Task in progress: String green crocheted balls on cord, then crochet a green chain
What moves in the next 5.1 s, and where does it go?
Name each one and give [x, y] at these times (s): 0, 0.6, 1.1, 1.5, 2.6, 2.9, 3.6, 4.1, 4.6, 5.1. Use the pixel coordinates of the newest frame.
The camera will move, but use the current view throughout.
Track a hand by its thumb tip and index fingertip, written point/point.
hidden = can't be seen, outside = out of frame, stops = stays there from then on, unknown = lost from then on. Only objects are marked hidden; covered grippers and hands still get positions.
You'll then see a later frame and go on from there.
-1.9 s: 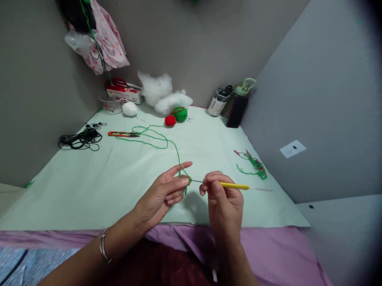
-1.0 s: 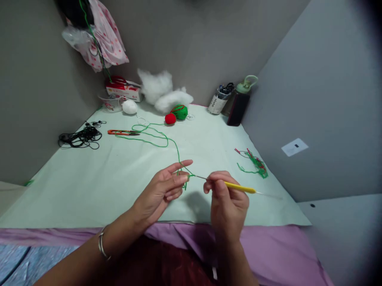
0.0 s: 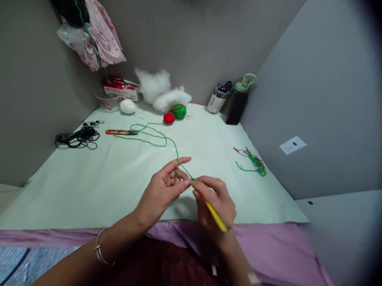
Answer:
yellow-handled crochet hook: [216, 217] [231, 192] [230, 197] [230, 194] [234, 183] [234, 186] [231, 204] [226, 199] [233, 188] [231, 189]
left hand: [194, 180]/[191, 159] [197, 183]/[197, 172] [191, 179]/[194, 167] [194, 178]/[194, 167] [194, 179]/[195, 164] [197, 183]/[198, 169] [197, 181]/[199, 170] [198, 180]/[199, 170] [197, 179]/[199, 170] [195, 181]/[197, 173]
right hand: [195, 191]/[187, 184] [205, 182]/[197, 180] [202, 185]/[193, 184] [203, 184]/[195, 183] [214, 179]/[205, 181] [210, 180]/[201, 182] [204, 188]/[197, 181] [199, 187]/[192, 181] [211, 180]/[202, 180] [208, 181]/[200, 181]

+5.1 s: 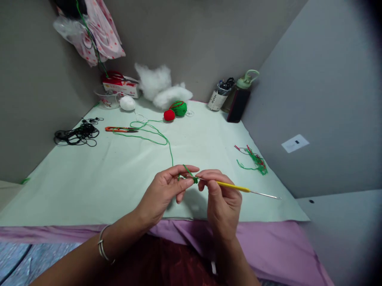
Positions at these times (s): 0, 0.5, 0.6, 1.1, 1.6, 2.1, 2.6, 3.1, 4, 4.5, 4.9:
yellow-handled crochet hook: [233, 187] [222, 218] [199, 219] [233, 191] [202, 215] [233, 184] [235, 181] [239, 185] [209, 213] [244, 188] [243, 191]
left hand: [195, 179]/[198, 170] [194, 178]/[193, 161] [196, 179]/[194, 161] [200, 183]/[201, 167] [197, 175]/[197, 162] [197, 176]/[196, 159] [193, 176]/[194, 165] [193, 176]/[193, 165] [197, 178]/[196, 165] [193, 174]/[193, 167] [193, 175]/[192, 175]
right hand: [209, 179]/[201, 179] [196, 191]/[188, 184] [193, 191]/[183, 184] [205, 181]/[198, 179] [194, 187]/[186, 179] [208, 177]/[202, 176] [220, 177]/[211, 180] [213, 182]/[204, 182] [195, 189]/[187, 180] [222, 180]/[214, 179] [216, 181]/[209, 181]

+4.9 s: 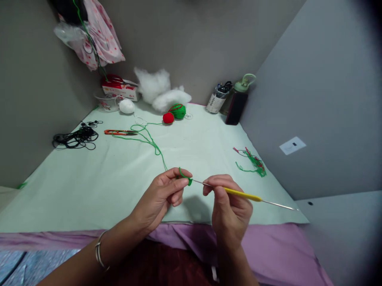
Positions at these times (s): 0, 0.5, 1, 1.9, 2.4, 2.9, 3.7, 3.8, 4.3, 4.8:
yellow-handled crochet hook: [241, 194] [240, 194] [241, 196] [236, 195] [232, 189] [220, 191] [224, 184] [227, 190] [229, 208] [190, 223]
green yarn with crocheted chain: [189, 181] [190, 182] [191, 183] [194, 183] [190, 183] [182, 181] [180, 185] [179, 185] [180, 186] [182, 179]
left hand: [192, 179]/[191, 178] [193, 180]/[190, 179] [193, 179]/[192, 180] [196, 181]/[196, 172] [190, 178]/[191, 170] [181, 181]/[180, 161] [181, 181]/[181, 162] [180, 181]/[180, 162] [184, 185]/[186, 168] [185, 182]/[184, 166]
right hand: [215, 184]/[208, 184] [214, 184]/[207, 184] [214, 186]/[207, 186] [210, 185]/[203, 184] [207, 182]/[199, 182] [196, 182]/[188, 181] [203, 181]/[192, 184] [202, 186]/[189, 186] [198, 195]/[187, 190] [184, 195]/[175, 185]

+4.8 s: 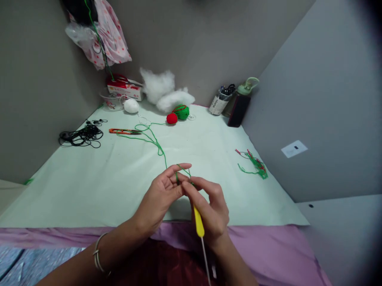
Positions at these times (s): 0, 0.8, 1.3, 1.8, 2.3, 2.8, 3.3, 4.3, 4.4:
yellow-handled crochet hook: [199, 222] [236, 190] [234, 189] [203, 223] [225, 192] [228, 190] [221, 184] [217, 180] [217, 180]
green yarn with crocheted chain: [190, 179] [189, 186] [190, 185] [189, 180] [191, 187] [188, 185] [190, 189] [191, 183] [191, 183]
left hand: [194, 181]/[191, 166] [190, 180]/[193, 169] [192, 182]/[194, 168] [193, 181]/[196, 171] [192, 183]/[193, 172] [191, 181]/[193, 169] [192, 186]/[196, 175] [187, 178]/[185, 168] [186, 178]/[184, 168]
right hand: [191, 194]/[185, 185] [212, 187]/[202, 186] [213, 185]/[203, 186] [192, 196]/[186, 186] [202, 185]/[194, 184] [207, 184]/[199, 183] [208, 181]/[201, 184] [209, 176]/[204, 177] [208, 176]/[203, 177]

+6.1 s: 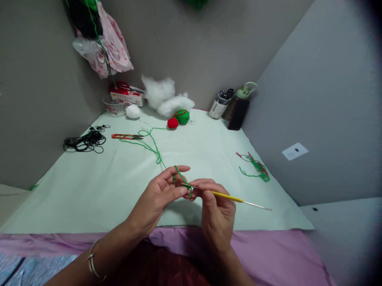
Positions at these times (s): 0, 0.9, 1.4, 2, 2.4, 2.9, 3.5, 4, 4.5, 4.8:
yellow-handled crochet hook: [227, 196] [206, 234] [231, 201] [230, 203] [226, 199] [232, 195] [224, 228] [229, 202] [233, 197] [225, 185]
left hand: [191, 186]/[190, 169] [192, 185]/[193, 170] [192, 187]/[192, 171] [194, 187]/[189, 164] [195, 187]/[190, 167] [190, 185]/[191, 171] [193, 186]/[190, 169] [197, 189]/[197, 175] [191, 182]/[191, 172] [193, 187]/[197, 178]
right hand: [204, 188]/[197, 189] [192, 200]/[188, 194] [204, 191]/[196, 190] [202, 192]/[196, 191] [199, 191]/[192, 187] [212, 190]/[205, 189] [197, 201]/[189, 193] [203, 190]/[196, 188] [208, 189]/[200, 188] [212, 184]/[204, 188]

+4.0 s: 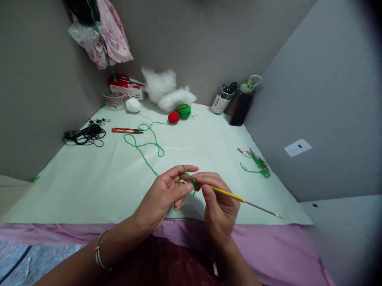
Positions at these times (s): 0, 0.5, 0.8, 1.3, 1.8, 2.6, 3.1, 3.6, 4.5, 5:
yellow-handled crochet hook: [230, 195] [234, 190] [226, 178] [239, 198] [215, 213] [211, 225] [237, 192] [234, 209] [241, 199] [232, 180]
green yarn with crocheted chain: [193, 184] [188, 180] [192, 184] [190, 179] [191, 176] [188, 178] [194, 183] [192, 179] [188, 176] [191, 175]
left hand: [198, 182]/[198, 168] [191, 175]/[192, 166] [193, 180]/[198, 171] [192, 178]/[194, 168] [196, 178]/[196, 169] [194, 181]/[190, 162] [197, 180]/[194, 167] [196, 179]/[191, 162] [193, 172]/[193, 165] [197, 177]/[195, 164]
right hand: [204, 184]/[197, 181] [208, 182]/[201, 181] [213, 177]/[204, 181] [209, 186]/[201, 181] [199, 189]/[193, 182] [193, 196]/[185, 187] [211, 183]/[202, 181] [205, 192]/[196, 186] [211, 184]/[202, 179] [212, 174]/[205, 172]

